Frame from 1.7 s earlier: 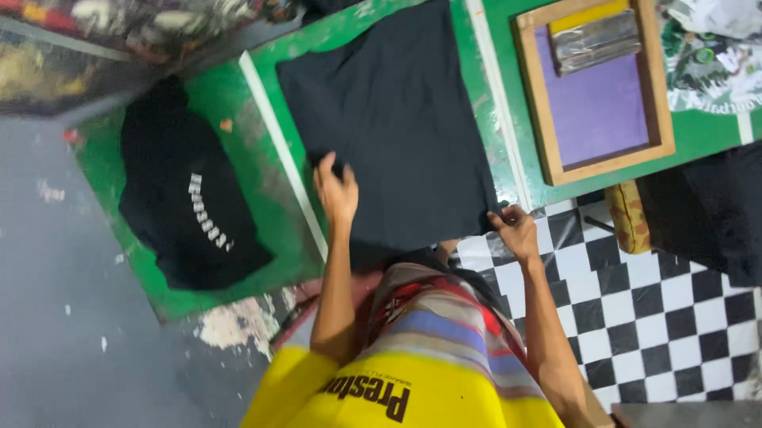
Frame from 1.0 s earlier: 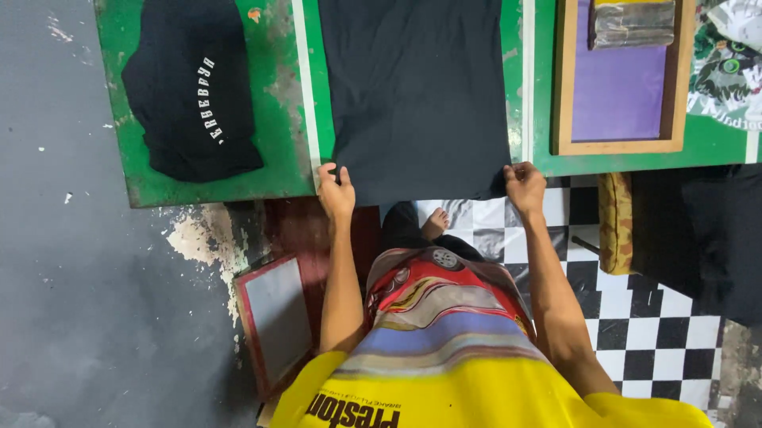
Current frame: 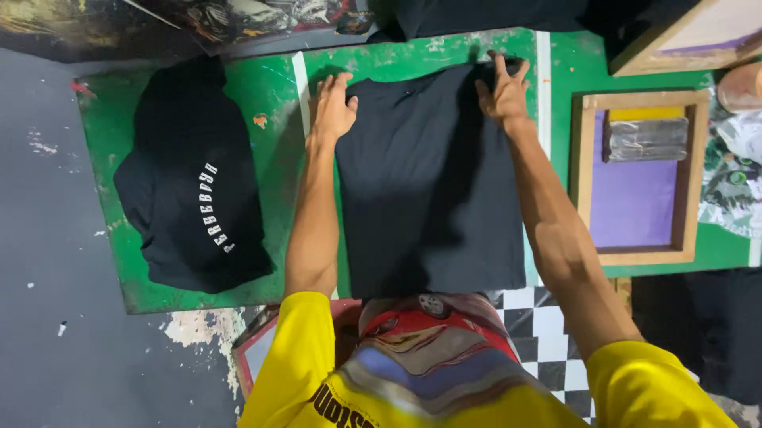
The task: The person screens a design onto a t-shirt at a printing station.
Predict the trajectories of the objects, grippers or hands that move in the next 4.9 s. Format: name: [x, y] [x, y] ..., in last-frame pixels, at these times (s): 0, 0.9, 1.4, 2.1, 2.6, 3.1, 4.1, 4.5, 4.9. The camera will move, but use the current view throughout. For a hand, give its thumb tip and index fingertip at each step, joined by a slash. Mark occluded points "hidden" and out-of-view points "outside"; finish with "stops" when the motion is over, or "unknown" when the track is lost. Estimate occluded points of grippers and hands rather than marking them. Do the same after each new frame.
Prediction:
plain black t-shirt: [429, 181] [423, 184] [421, 183] [425, 182] [431, 187] [435, 186] [445, 190] [438, 175] [433, 166]
left hand: [354, 98]/[349, 78] [357, 106]/[356, 102] [357, 90]/[347, 88] [421, 88]/[421, 72] [440, 105]/[441, 93] [423, 137]/[423, 129] [372, 96]/[367, 89] [399, 140]/[393, 116] [375, 156]/[356, 134]
right hand: [479, 85]/[496, 56] [487, 87]/[480, 81] [495, 91]/[497, 77] [463, 110]/[467, 99] [491, 114]/[505, 95] [485, 151]/[494, 154] [516, 83]/[521, 76] [457, 134]/[471, 103] [479, 146]/[501, 121]

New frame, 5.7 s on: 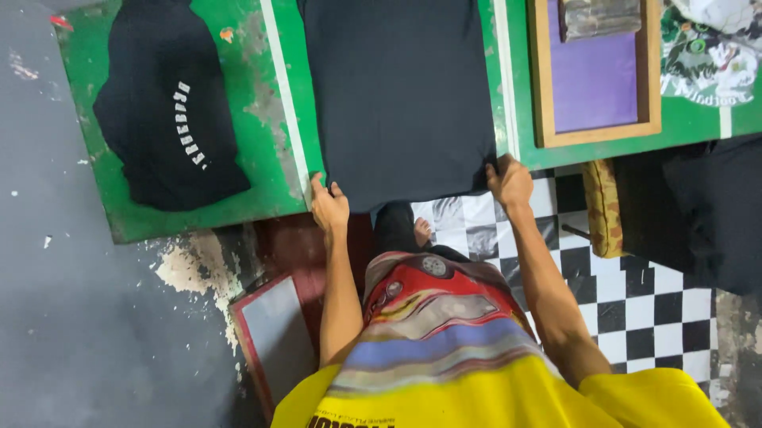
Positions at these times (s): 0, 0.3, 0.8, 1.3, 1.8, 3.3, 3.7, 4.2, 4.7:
plain black t-shirt: [402, 86] [403, 74] [408, 79] [410, 81] [414, 88] [402, 61] [421, 74] stops
wooden screen frame with purple mesh: [595, 50] [595, 50] [595, 50] [595, 50] [595, 50] [595, 50] [595, 50] [595, 50] [661, 69]
left hand: [333, 185]/[317, 173] [346, 126]/[329, 107] [327, 4]/outside [317, 24]/[308, 28] [325, 19]/[314, 3] [340, 160]/[325, 147] [395, 141]/[389, 129] [555, 82]/[555, 78] [582, 90]/[562, 78]
right hand: [488, 167]/[500, 170] [472, 106]/[492, 89] [404, 13]/outside [305, 2]/outside outside [493, 138]/[500, 140] [530, 138]/[533, 141] [649, 91]/[651, 100] [653, 111]/[679, 95]

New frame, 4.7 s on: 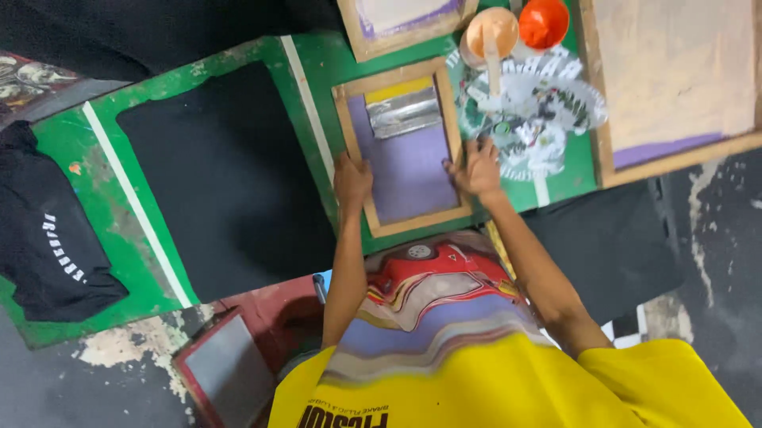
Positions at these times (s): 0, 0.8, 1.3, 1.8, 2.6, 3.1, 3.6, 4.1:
wooden screen frame with purple mesh: [402, 147] [349, 168] [202, 179] [198, 178] [195, 179] [192, 179] stops
metal squeegee with yellow blade: [402, 108] [338, 129] [182, 146] [178, 145] [168, 148] [168, 148] [167, 148] [141, 142]
left hand: [367, 163]/[347, 154] [312, 188]/[299, 187] [173, 206]/[161, 204] [162, 197]/[152, 194] [164, 200]/[150, 192] [165, 202]/[138, 186] [191, 174]/[178, 136] [161, 156]/[157, 129]
right hand: [444, 168]/[468, 146] [391, 180]/[401, 161] [236, 191]/[245, 173] [229, 191]/[241, 175] [224, 193]/[236, 177] [220, 194]/[233, 171] [228, 189]/[223, 168] [234, 186]/[229, 165]

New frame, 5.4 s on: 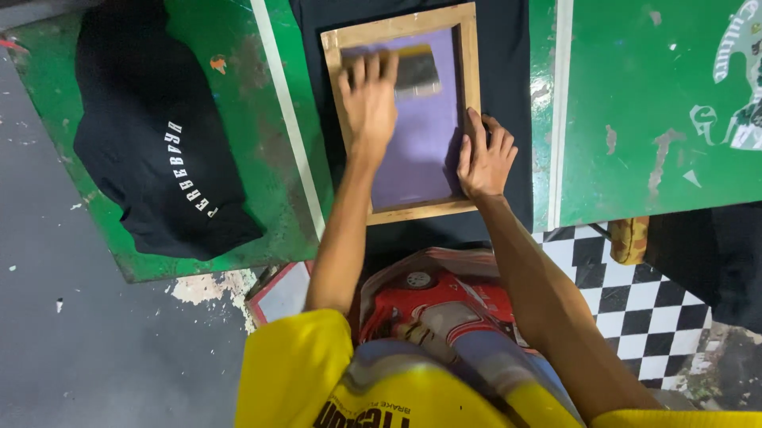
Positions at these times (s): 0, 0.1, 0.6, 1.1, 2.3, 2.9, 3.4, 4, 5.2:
metal squeegee with yellow blade: [393, 73] [398, 126] [405, 134] [406, 168] [408, 188] [396, 129] [406, 125] [394, 70] [399, 62]
left hand: [382, 92]/[389, 54] [394, 139]/[400, 105] [390, 134]/[405, 116] [398, 181]/[405, 145] [404, 202]/[407, 173] [387, 149]/[396, 108] [396, 140]/[403, 101] [388, 132]/[399, 61] [376, 215]/[369, 188]
right hand: [467, 137]/[473, 110] [466, 136]/[472, 107] [462, 138]/[469, 109] [465, 134]/[471, 106] [463, 134]/[469, 104] [462, 133]/[468, 105] [460, 136]/[467, 107] [457, 137]/[463, 108] [452, 206]/[461, 181]

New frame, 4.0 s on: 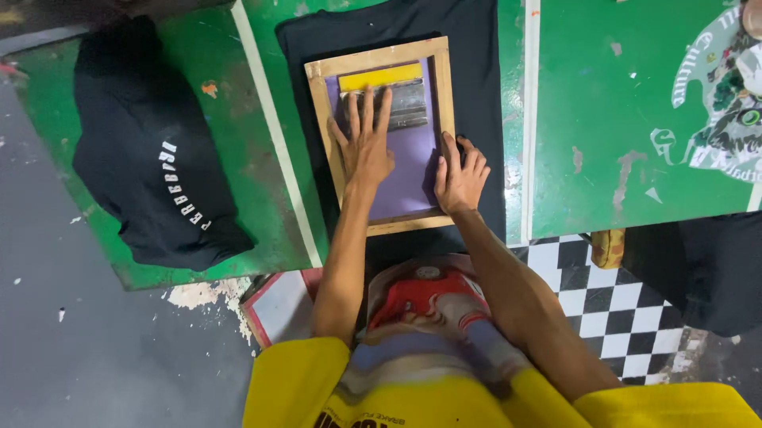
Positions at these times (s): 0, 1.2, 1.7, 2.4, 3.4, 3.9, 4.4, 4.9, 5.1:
wooden screen frame with purple mesh: [385, 137] [393, 136] [402, 174] [399, 172] [387, 166] [381, 163] [383, 156] stops
metal squeegee with yellow blade: [383, 100] [388, 93] [394, 116] [392, 118] [385, 116] [381, 109] [396, 233] [386, 106] [384, 131]
left hand: [378, 156]/[388, 92] [368, 234]/[362, 207] [367, 253]/[357, 225] [359, 252]/[359, 232] [376, 149]/[389, 113] [381, 137]/[383, 91] [397, 243]/[402, 216] [384, 129]/[385, 90] [383, 145]/[385, 116]
right hand: [443, 160]/[448, 135] [440, 226]/[448, 202] [451, 260]/[462, 234] [449, 258]/[459, 234] [433, 178]/[446, 151] [445, 166]/[446, 139] stops

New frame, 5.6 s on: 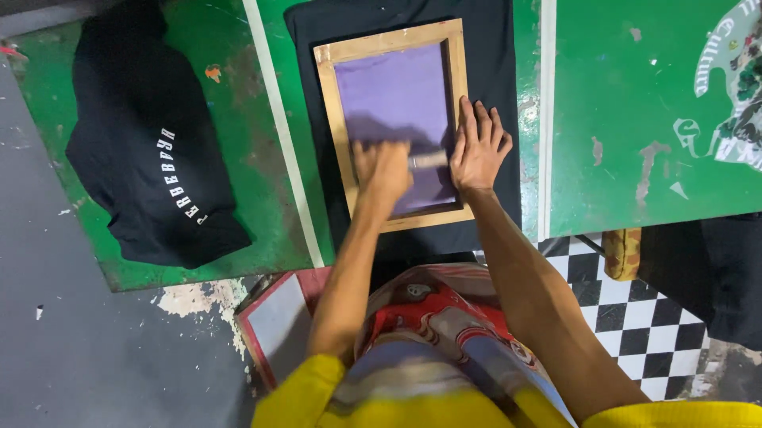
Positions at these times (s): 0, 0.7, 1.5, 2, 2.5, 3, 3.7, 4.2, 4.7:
wooden screen frame with purple mesh: [395, 126] [392, 125] [394, 122] [394, 124] [394, 129] [394, 127] [399, 118] [403, 125] [417, 140]
metal squeegee with yellow blade: [402, 157] [405, 212] [405, 190] [395, 96] [407, 210] [394, 85] [396, 79] [396, 79] [410, 87]
left hand: [404, 174]/[406, 147] [406, 221]/[408, 195] [407, 201]/[409, 173] [394, 119]/[398, 75] [408, 217]/[411, 189] [395, 117]/[398, 68] [388, 203]/[362, 179] [374, 219]/[369, 204] [379, 230]/[375, 212]
right hand: [463, 131]/[467, 99] [461, 129]/[464, 98] [461, 131]/[467, 97] [463, 130]/[466, 98] [462, 132]/[465, 101] [463, 136]/[468, 105] [462, 122]/[468, 93] [458, 225]/[459, 201] [469, 230]/[471, 209]

